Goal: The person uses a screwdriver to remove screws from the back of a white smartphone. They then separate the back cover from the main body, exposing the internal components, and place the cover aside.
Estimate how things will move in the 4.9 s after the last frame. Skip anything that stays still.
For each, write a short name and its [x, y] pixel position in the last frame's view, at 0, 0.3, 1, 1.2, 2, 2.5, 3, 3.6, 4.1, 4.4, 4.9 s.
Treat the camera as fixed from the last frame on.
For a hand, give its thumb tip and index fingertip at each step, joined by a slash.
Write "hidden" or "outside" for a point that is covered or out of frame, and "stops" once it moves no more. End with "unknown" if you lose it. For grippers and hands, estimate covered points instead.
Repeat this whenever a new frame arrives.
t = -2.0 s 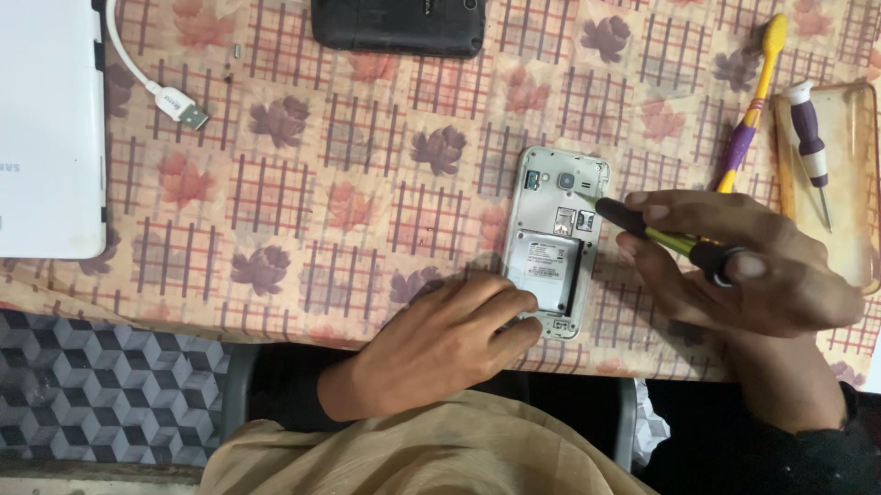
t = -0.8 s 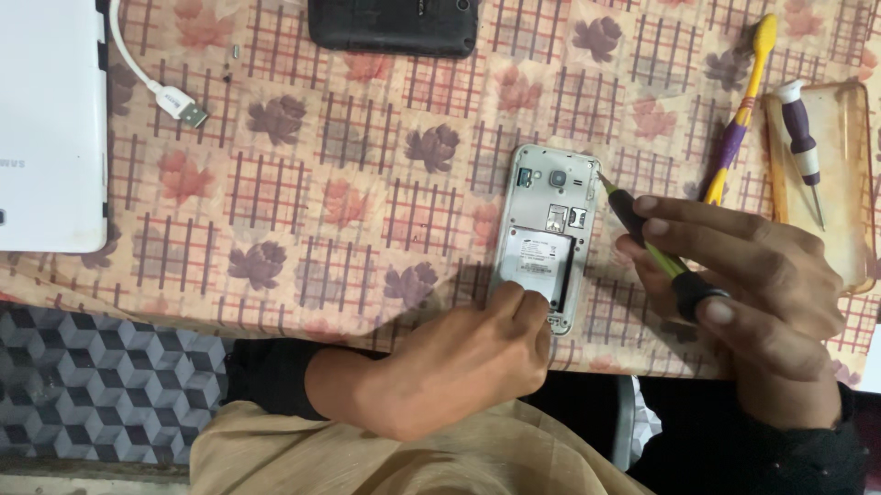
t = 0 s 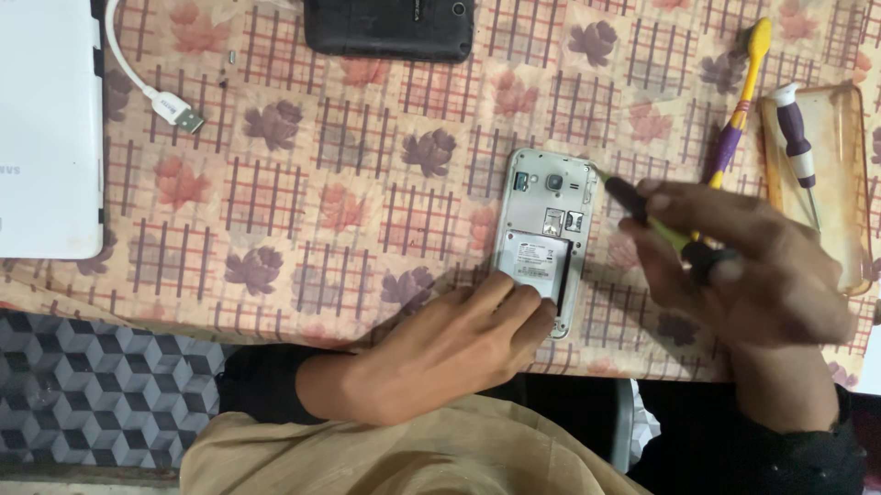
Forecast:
green and black screwdriver: [658, 224] [691, 171] [688, 174] [702, 179] [694, 141] [699, 149] [688, 142] [705, 151] [683, 149] [671, 152] [699, 148]
smartphone main body: [544, 243] [543, 244] [544, 249] [546, 248] [544, 249] [544, 250] [544, 250] [544, 219] [543, 249] stops
white phone back cover frame: [545, 237] [544, 237] [545, 242] [547, 243] [545, 244] [546, 245] [545, 244] [547, 215] [545, 244] stops
left hand: [509, 333]/[525, 310] [508, 324]/[511, 302] [516, 334]/[522, 307] [514, 333]/[523, 307] [513, 329]/[512, 315] [509, 332]/[521, 312] [519, 341]/[522, 313] [575, 358]/[563, 245] [588, 379]/[572, 240] [588, 383]/[577, 243] [588, 378]/[584, 242]
right hand: [635, 248]/[710, 243] [665, 174]/[778, 181] [674, 182]/[798, 169] [685, 189]/[814, 162] [664, 160]/[766, 116] [673, 163]/[794, 132] [664, 165]/[779, 114] [651, 163]/[767, 117] [657, 174]/[765, 114] [626, 177]/[733, 118] [646, 160]/[776, 117]

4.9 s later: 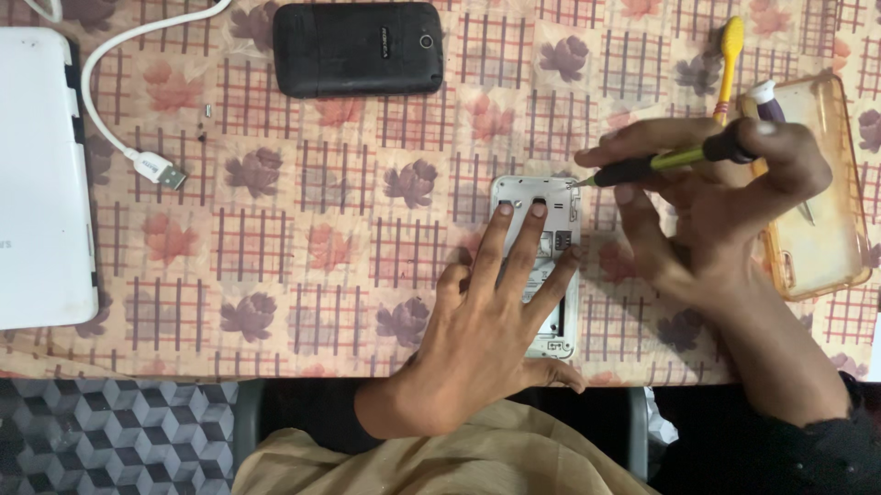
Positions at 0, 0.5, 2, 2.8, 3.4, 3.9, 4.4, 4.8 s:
green and black screwdriver: [666, 161] [642, 155] [683, 294] [735, 168] [701, 203] [675, 229] stops
smartphone main body: [534, 267] [535, 266] [533, 266] [537, 267] [540, 284] [535, 282] [526, 273] [523, 288]
white phone back cover frame: [535, 261] [536, 260] [530, 264] [537, 266] [540, 284] [535, 281] [524, 274] [521, 290]
left hand: [588, 388]/[572, 253] [585, 367]/[573, 253] [531, 300]/[502, 284] [501, 399]/[508, 330] [517, 379]/[514, 345] [518, 372]/[513, 339] [503, 376]/[512, 337] [518, 383]/[514, 350]
right hand: [620, 172]/[729, 132] [600, 175]/[693, 106] [654, 322]/[635, 288] [706, 135]/[782, 162] [669, 176]/[686, 185] [601, 274]/[632, 192] [553, 352]/[541, 326] [521, 377]/[549, 342]

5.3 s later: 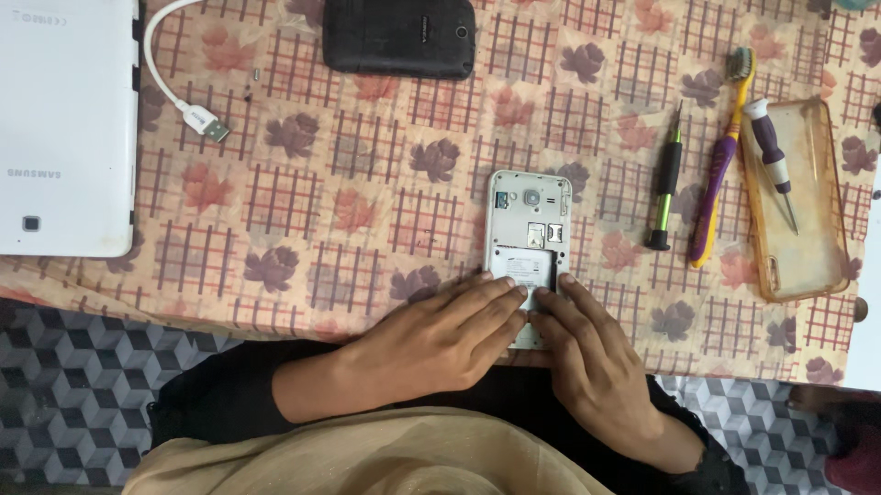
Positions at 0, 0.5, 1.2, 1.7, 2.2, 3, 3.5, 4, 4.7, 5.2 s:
white phone back cover frame: [527, 253] [527, 243] [346, 113] [250, 148] [351, 184] [365, 126] stops
phone motherboard: hidden hidden [532, 219] [532, 219] [532, 219] [532, 219] [529, 216] [566, 208] [582, 146] [582, 146]
left hand: [501, 339]/[512, 309] [504, 342]/[512, 299] [381, 178]/[376, 171] [387, 194]/[339, 192] [418, 175]/[438, 134] [453, 180]/[425, 113] [496, 250]/[498, 186] [503, 242]/[534, 159] [488, 291]/[476, 285] [487, 295]/[463, 286]
right hand: [551, 337]/[543, 310] [563, 337]/[540, 298] [568, 282]/[583, 251] [569, 283]/[583, 252] [567, 287]/[578, 253] [590, 282]/[587, 244] [552, 244]/[557, 215] [609, 190]/[612, 187] [526, 324]/[538, 294] [525, 316]/[524, 307]

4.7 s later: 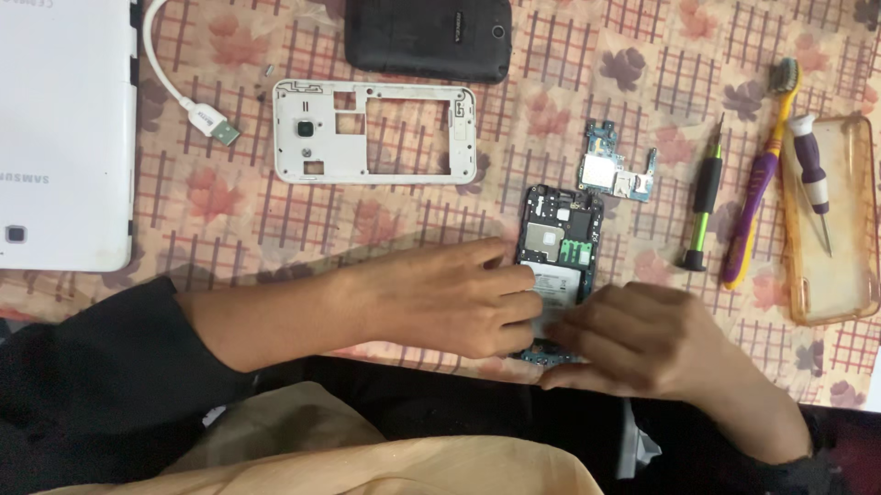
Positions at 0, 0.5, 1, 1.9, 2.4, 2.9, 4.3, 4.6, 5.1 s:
phone motherboard: [614, 168] [614, 168] [614, 168] [614, 168] [614, 168] [614, 168] [546, 254] stops
teal L-shaped circuit board: [551, 355] [548, 355] [544, 355] [634, 294] stops
yellow and purple toothbrush: [761, 172] [761, 172] [761, 172] [761, 172] [700, 194] [713, 222] [658, 253] [651, 263] [699, 256]
left hand: [508, 321]/[495, 314] [507, 327]/[483, 316] [507, 325]/[486, 318] [502, 312]/[478, 309] [520, 321]/[568, 204] [522, 314]/[565, 208] [506, 222]/[525, 204] [504, 219]/[518, 183] [515, 213]/[514, 192]
right hand: [548, 360]/[563, 328] [546, 348]/[545, 339] [543, 369]/[570, 351] [776, 186]/[791, 190] [729, 219]/[736, 207] [719, 249]/[735, 229] [660, 272]/[644, 244] [659, 268]/[642, 257] [659, 273]/[657, 235]

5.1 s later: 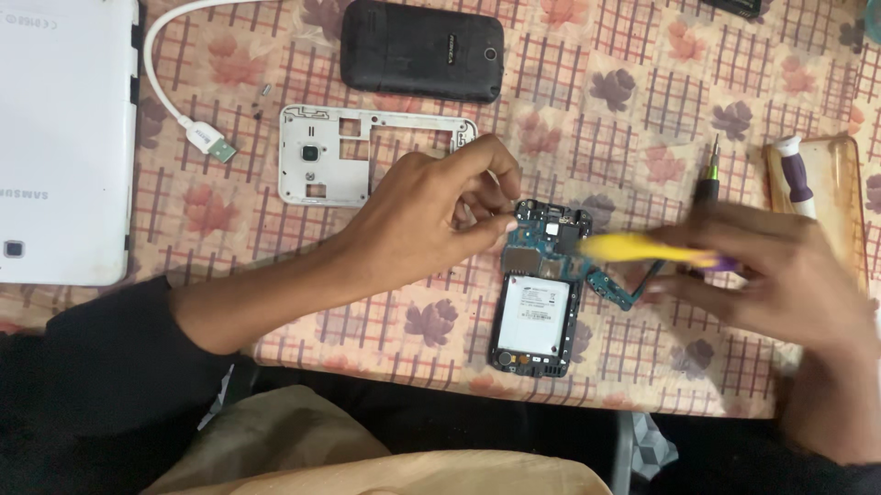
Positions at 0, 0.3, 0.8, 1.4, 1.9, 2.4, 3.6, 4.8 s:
phone motherboard: [540, 250] [538, 248] [548, 251] [558, 253] [555, 259] [551, 254] [544, 245] [545, 243]
teal L-shaped circuit board: [622, 296] [622, 296] [622, 296] [622, 296] [617, 295] [576, 397] [533, 359] [534, 359]
yellow and purple toothbrush: [694, 257] [649, 289] [621, 280] [716, 210] [670, 192] stops
left hand: [506, 215]/[504, 193] [513, 211]/[510, 198] [502, 260]/[514, 230] [502, 300]/[517, 264] [508, 302]/[511, 265] [506, 314]/[515, 266] stops
right hand: [654, 274]/[650, 236] [579, 281]/[586, 252] [590, 275]/[581, 252] [689, 198]/[701, 153] [608, 311]/[624, 283] [587, 409]/[584, 382] [542, 381]/[535, 368] [562, 388]/[542, 365]

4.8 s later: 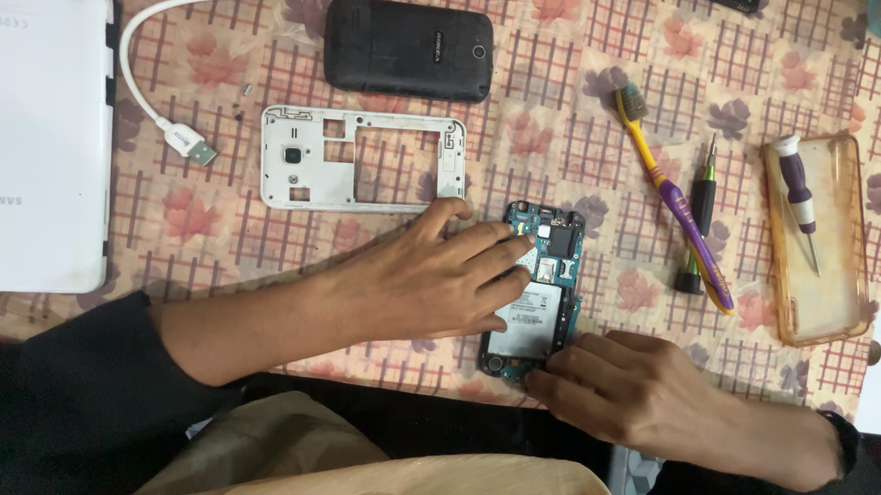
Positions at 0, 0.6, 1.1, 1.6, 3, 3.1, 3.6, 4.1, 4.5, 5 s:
smartphone main body: [531, 293] [534, 291] [533, 274] [531, 275] [531, 272] [530, 275] [525, 267] stops
phone motherboard: [542, 256] [539, 235] stops
teal L-shaped circuit board: [530, 368] [523, 368] [530, 352] [526, 351] [524, 352] [524, 353] [526, 344] stops
left hand: [499, 324]/[511, 268] [499, 322]/[506, 317] [494, 360]/[507, 351] [490, 359]/[494, 349] [489, 368]/[483, 351] [490, 356]/[480, 342] [398, 200]/[391, 98] [383, 208]/[393, 109] [391, 211]/[403, 107] [393, 211]/[410, 103]
right hand: [558, 397]/[538, 374] [561, 390]/[534, 373] [564, 379]/[540, 363] [567, 380]/[533, 361] [568, 379]/[535, 359] [567, 378]/[538, 360] [561, 420]/[547, 426] [578, 417]/[565, 416] [573, 421]/[561, 417] [580, 416]/[589, 420]

